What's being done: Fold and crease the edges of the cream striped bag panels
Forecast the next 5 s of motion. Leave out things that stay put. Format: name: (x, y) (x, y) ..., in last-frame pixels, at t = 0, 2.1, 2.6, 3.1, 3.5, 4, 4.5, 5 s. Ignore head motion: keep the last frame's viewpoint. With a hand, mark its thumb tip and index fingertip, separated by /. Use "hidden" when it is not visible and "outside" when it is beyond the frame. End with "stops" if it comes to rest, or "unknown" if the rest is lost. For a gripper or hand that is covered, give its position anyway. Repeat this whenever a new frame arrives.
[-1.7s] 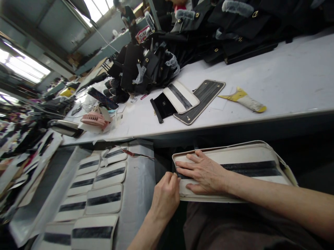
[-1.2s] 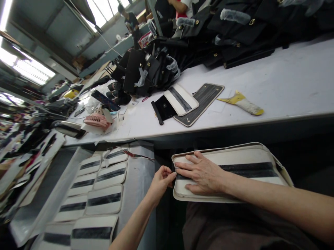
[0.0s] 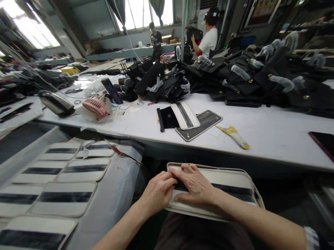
cream striped bag panel: (214, 192) (211, 184) (213, 185) (209, 184) (206, 183) (203, 181) (201, 179) (201, 179)
left hand: (172, 186)/(179, 187) (239, 199)/(247, 184) (247, 200)/(254, 187) (249, 201)/(259, 189) (248, 202)/(260, 193) (249, 200)/(255, 188) (250, 203)/(255, 192) (249, 203)/(255, 190)

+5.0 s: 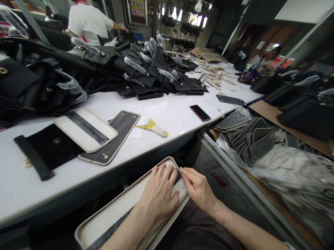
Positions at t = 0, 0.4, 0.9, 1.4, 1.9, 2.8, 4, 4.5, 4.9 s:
cream striped bag panel: (134, 211) (134, 212) (137, 212) (135, 214) (135, 218) (145, 208) (154, 188) (148, 192) (146, 207)
left hand: (180, 191)/(179, 174) (179, 190)/(181, 173) (179, 193)/(181, 174) (177, 191)/(178, 173) (176, 193)/(176, 177) (160, 178)/(160, 180) (156, 177)/(163, 164) (158, 178)/(163, 165) (145, 181)/(152, 171)
right hand: (184, 176)/(177, 169) (180, 180)/(177, 174) (179, 173)/(181, 170) (177, 175)/(180, 168) (176, 178)/(179, 169) (166, 155)/(168, 166) unknown

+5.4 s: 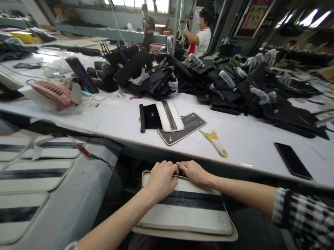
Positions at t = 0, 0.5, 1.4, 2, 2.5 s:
cream striped bag panel: (184, 203) (177, 209) (178, 207) (173, 206) (170, 206)
left hand: (174, 177)/(176, 177) (157, 178)/(161, 176) (151, 178)/(154, 175) (149, 179)/(152, 176) (146, 181)/(150, 175)
right hand: (177, 163)/(180, 174) (170, 166)/(176, 174) (165, 168)/(170, 174) (153, 168)/(157, 174) (148, 169)/(153, 175)

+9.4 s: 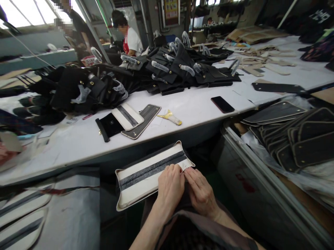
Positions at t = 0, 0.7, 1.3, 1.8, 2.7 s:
left hand: (180, 172)/(180, 171) (167, 177)/(167, 183) (156, 186)/(156, 189) (146, 191)/(146, 195) (141, 194)/(138, 197)
right hand: (192, 184)/(185, 172) (181, 186)/(177, 174) (168, 193)/(163, 180) (162, 197)/(156, 185) (154, 204)/(147, 192)

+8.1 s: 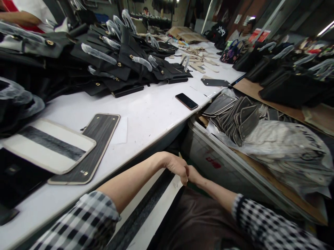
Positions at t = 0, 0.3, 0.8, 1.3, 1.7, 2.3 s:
cream striped bag panel: (146, 207) (148, 205) (146, 205) (146, 203) (152, 196) hidden
yellow scraper tool: (181, 157) (206, 188) (194, 187) (191, 188) (190, 188) hidden
left hand: (186, 186)/(189, 182) (182, 183)/(189, 181) (184, 183)/(188, 171) (183, 183)/(189, 173) (180, 182)/(189, 173) unknown
right hand: (183, 169)/(185, 170) (206, 186)/(207, 191) (191, 182)/(197, 190) (187, 183)/(191, 190) (185, 183)/(189, 192) unknown

